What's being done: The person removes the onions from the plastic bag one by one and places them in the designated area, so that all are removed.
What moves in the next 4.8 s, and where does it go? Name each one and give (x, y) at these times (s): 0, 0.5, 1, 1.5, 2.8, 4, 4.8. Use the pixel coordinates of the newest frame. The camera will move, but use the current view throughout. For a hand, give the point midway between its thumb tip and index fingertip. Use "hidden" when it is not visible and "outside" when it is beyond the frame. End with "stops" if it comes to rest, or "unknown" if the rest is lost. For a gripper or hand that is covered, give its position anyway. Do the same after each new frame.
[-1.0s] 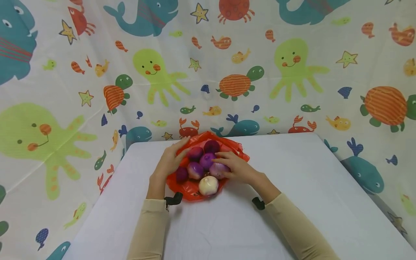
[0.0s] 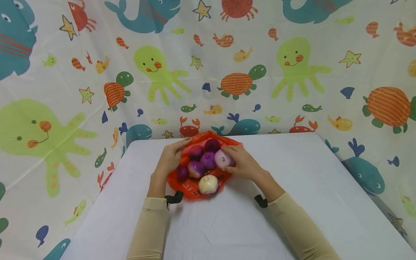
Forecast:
pale purple and white onion: (224, 160) (247, 144) (260, 142) (275, 143) (304, 150) (309, 151) (309, 151)
right hand: (219, 159) (241, 143) (255, 141) (271, 141) (303, 146) (275, 131) (232, 143)

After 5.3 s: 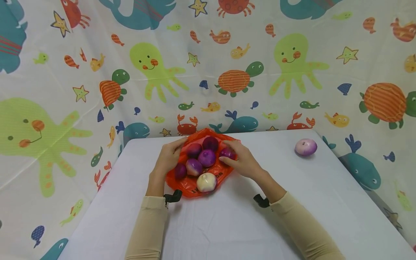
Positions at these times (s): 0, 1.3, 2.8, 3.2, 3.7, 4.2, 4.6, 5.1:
white onion: (207, 183) (206, 182) (225, 153) (233, 149) (245, 145) (260, 139) (270, 139) (276, 142)
right hand: (216, 151) (198, 182) (218, 154) (227, 149) (239, 144) (254, 137) (264, 137) (271, 139)

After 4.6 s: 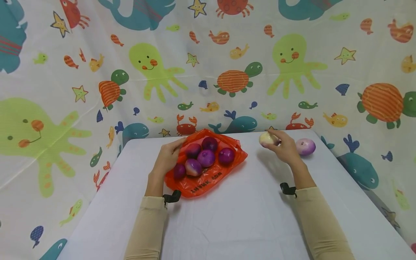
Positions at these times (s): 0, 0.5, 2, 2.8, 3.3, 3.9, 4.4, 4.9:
white onion: (268, 139) (275, 142) (283, 148) stops
right hand: (263, 137) (269, 139) (278, 145) (280, 144) (267, 135) (247, 136) (236, 140) (224, 147)

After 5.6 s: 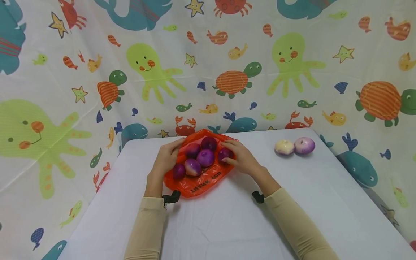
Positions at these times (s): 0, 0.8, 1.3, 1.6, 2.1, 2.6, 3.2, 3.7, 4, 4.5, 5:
dark magenta onion: (226, 156) (224, 157) (224, 159) (223, 163) (223, 163) (224, 155) (236, 143) (244, 141) (248, 140) (255, 141) (261, 144)
right hand: (217, 153) (217, 157) (217, 162) (216, 165) (215, 163) (216, 156) (230, 144) (238, 140) (242, 140) (248, 140) (254, 143)

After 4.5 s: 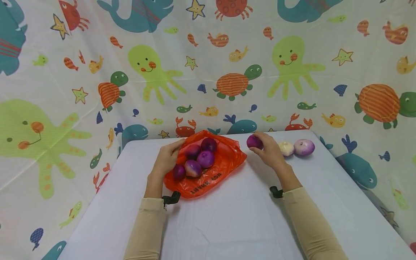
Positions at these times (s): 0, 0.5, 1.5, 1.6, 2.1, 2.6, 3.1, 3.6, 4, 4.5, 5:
dark magenta onion: (255, 143) (261, 146) (265, 152) stops
right hand: (248, 142) (254, 144) (259, 149) (259, 149) (261, 149) (261, 148) (261, 149) (260, 148) (251, 141) (231, 142) (220, 147)

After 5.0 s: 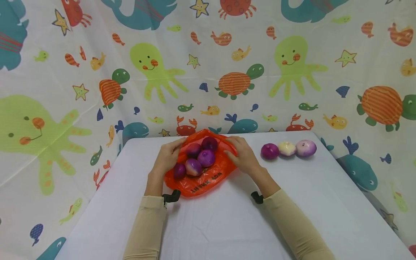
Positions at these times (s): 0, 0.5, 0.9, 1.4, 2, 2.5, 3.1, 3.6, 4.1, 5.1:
violet onion: (207, 158) (207, 158) (207, 158) (206, 158) (206, 159) (205, 159) (205, 159) (208, 157) (212, 153) (229, 143)
right hand: (221, 146) (213, 153) (208, 157) (203, 161) (201, 161) (200, 160) (199, 160) (203, 158) (205, 155) (223, 144)

